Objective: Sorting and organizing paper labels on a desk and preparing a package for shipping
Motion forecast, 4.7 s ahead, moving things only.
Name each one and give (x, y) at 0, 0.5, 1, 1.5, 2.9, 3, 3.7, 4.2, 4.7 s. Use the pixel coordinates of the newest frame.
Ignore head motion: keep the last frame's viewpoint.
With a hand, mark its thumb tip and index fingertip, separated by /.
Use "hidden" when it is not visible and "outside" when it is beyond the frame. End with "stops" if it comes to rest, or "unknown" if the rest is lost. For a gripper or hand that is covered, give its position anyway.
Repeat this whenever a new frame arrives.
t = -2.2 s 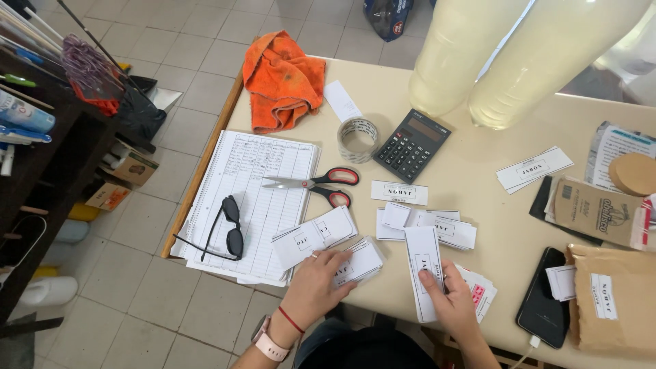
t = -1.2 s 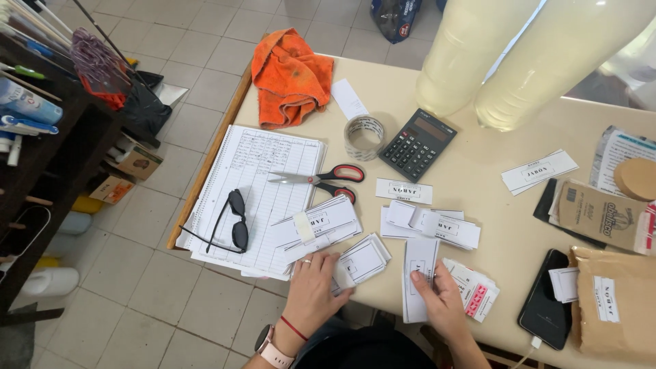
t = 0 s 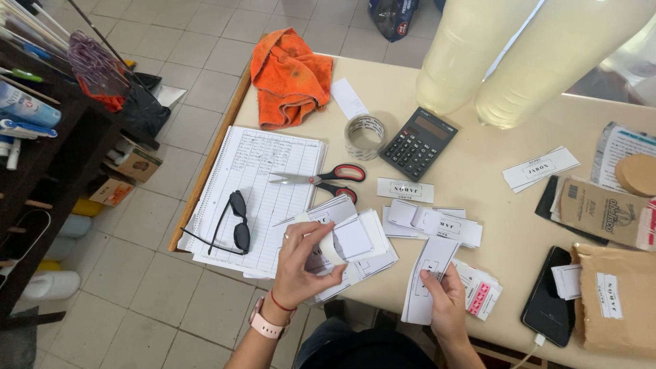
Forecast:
taped label bundle with sparse lettering: (359, 266) (359, 266) (359, 266) (354, 261) hidden hidden (318, 230) (318, 216) (359, 240)
taped bundle of JABON labels: (338, 244) (350, 229) (342, 232) (367, 264) (367, 264) (367, 264) hidden hidden hidden
taped bundle of JABON labels: (313, 218) (313, 218) (313, 218) (313, 218) (313, 218) (315, 222) (367, 256) (368, 265) (368, 265)
left hand: (345, 262)/(330, 225) (356, 250)/(338, 212) (345, 252)/(327, 208) (355, 278)/(348, 255) (327, 240)/(319, 218) (319, 244)/(304, 214) (367, 276)/(352, 240) (315, 237)/(309, 208) (356, 262)/(351, 237)

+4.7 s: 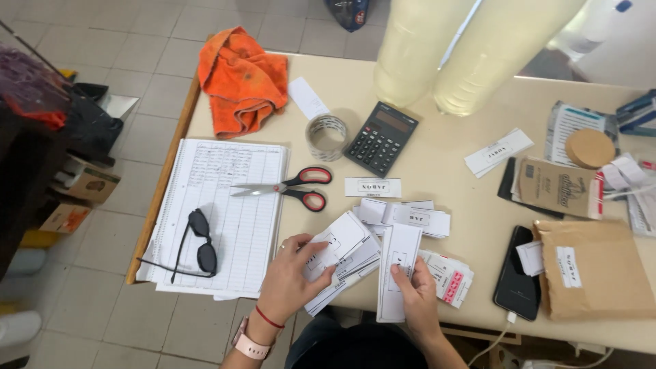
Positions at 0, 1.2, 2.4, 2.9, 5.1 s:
stack of white JABON labels: (398, 273) (314, 261) (290, 224) (263, 207) (261, 226)
red and black scissors: (282, 188) (282, 188) (282, 188) (279, 183) (386, 244)
white paper slip with handwriting: (308, 99) (308, 99) (308, 99) (308, 99) (312, 54)
left hand: (332, 270)/(324, 245) (338, 250)/(351, 262) (279, 252)/(277, 256) (244, 229)/(244, 224) (307, 62)/(312, 62)
right hand: (394, 266)/(394, 250) (361, 300)/(361, 287) (372, 230)/(367, 219) (307, 196)/(305, 175) (377, 262)/(379, 255)

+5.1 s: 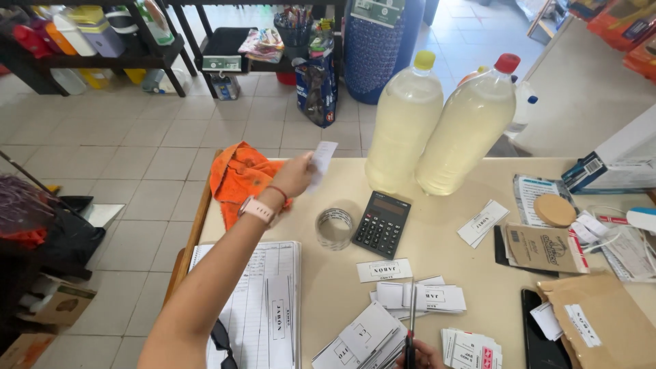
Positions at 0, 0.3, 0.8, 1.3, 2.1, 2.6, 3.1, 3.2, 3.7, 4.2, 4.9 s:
red and black scissors: (411, 330) (374, 318) (366, 317) (375, 303) (361, 313) (376, 307) (375, 303) (375, 302) (375, 305) (370, 298) (336, 293)
white paper slip with handwriting: (321, 164) (333, 234) (333, 256) (275, 274) (327, 256) (346, 265) (345, 262) (345, 262) (348, 271) (345, 280) (298, 293)
left hand: (315, 169)/(319, 168) (330, 225)/(336, 224) (328, 252)/(338, 236) (292, 245)/(286, 255) (323, 245)/(314, 242) (337, 259)/(334, 244) (337, 256)/(333, 242) (337, 256)/(333, 243) (340, 264)/(336, 251) (340, 272)/(339, 257) (302, 242)/(296, 215)
right hand: (407, 353)/(406, 344) (364, 365)/(366, 316) (360, 364)/(359, 323) (366, 348)/(364, 312) (351, 356)/(356, 311) (372, 355)/(366, 318) (371, 348)/(368, 318) (369, 344)/(369, 318) (365, 341)/(366, 316) (354, 325)/(359, 307) (326, 318)/(330, 304)

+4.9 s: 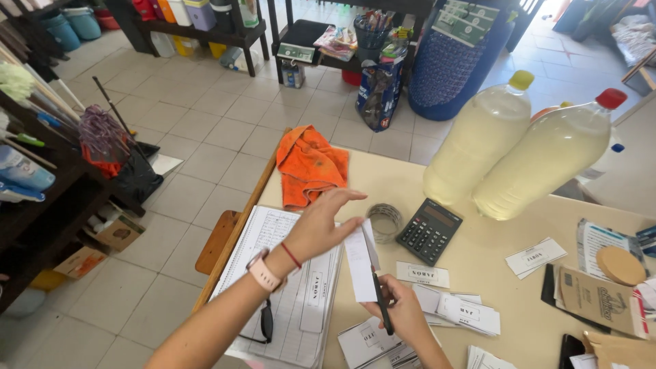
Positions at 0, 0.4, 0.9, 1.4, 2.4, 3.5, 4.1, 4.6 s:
stack of white JABON labels: (316, 292) (316, 292) (317, 297) (319, 302) (356, 318) hidden hidden hidden
red and black scissors: (376, 281) (345, 243) (363, 249) stops
white paper slip with handwriting: (360, 261) (286, 245) stops
narrow white paper strip: (370, 238) (329, 202) (332, 276) (364, 283) (380, 325) outside outside outside
left hand: (364, 223)/(361, 198) (324, 190)/(323, 189) (321, 263)/(320, 267) (322, 305)/(327, 276) (354, 310)/(365, 298) outside outside outside
right hand: (361, 301)/(368, 290) (340, 268)/(351, 253) (347, 279)/(343, 263) (376, 298)/(373, 281) (387, 347)/(365, 330) outside outside outside

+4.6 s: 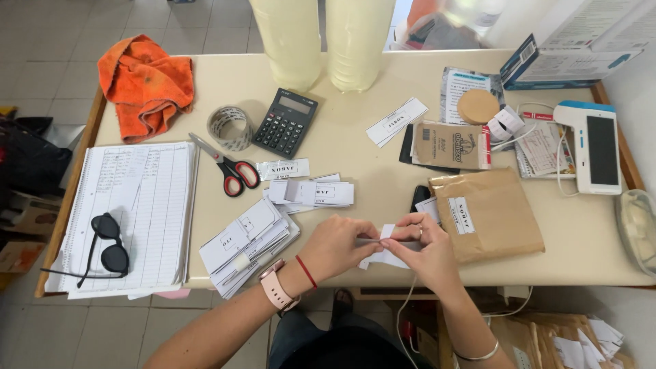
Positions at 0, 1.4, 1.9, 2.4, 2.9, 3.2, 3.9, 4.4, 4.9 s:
stack of white JABON labels: hidden (176, 303) (191, 302) (209, 302) (233, 281) (226, 271) (238, 268) (242, 272) (244, 276)
narrow white paper strip: (385, 236) (179, 301) (204, 290) (218, 291) (245, 272) (251, 259) (254, 253) (247, 263) (243, 269)
left hand: (375, 247)/(375, 240) (185, 303)/(199, 285) (203, 282)/(213, 283) (222, 287)/(229, 278) (227, 273)/(221, 267) (222, 264)/(216, 263) (230, 262)/(224, 258) (233, 269)/(238, 259) (246, 275)/(245, 273)
right hand: (382, 244)/(395, 232) (170, 324)/(174, 316) (201, 311)/(196, 309) (214, 305)/(210, 306) (261, 273)/(255, 268) (255, 279)/(257, 259) (251, 267)/(259, 262) (254, 269)/(259, 259) (250, 274)/(255, 261)

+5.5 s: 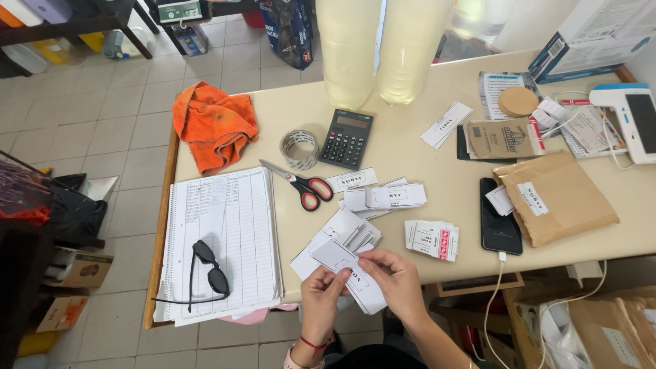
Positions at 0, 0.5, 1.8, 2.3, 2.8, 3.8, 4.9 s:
stack of white JABON labels: (351, 276) (355, 282) (337, 278) (308, 233) (288, 201) (280, 246) (280, 246)
narrow white paper strip: (348, 266) (342, 263) (339, 270) hidden hidden (283, 235) (283, 235)
roll of cream masking tape: hidden hidden hidden hidden hidden (498, 319) (483, 319)
right hand: (360, 263)/(360, 260) (361, 263)/(357, 262) (355, 265)/(370, 261) (525, 284)/(524, 287) (555, 264)/(565, 260) (502, 358)/(487, 349) (485, 354)/(476, 341)

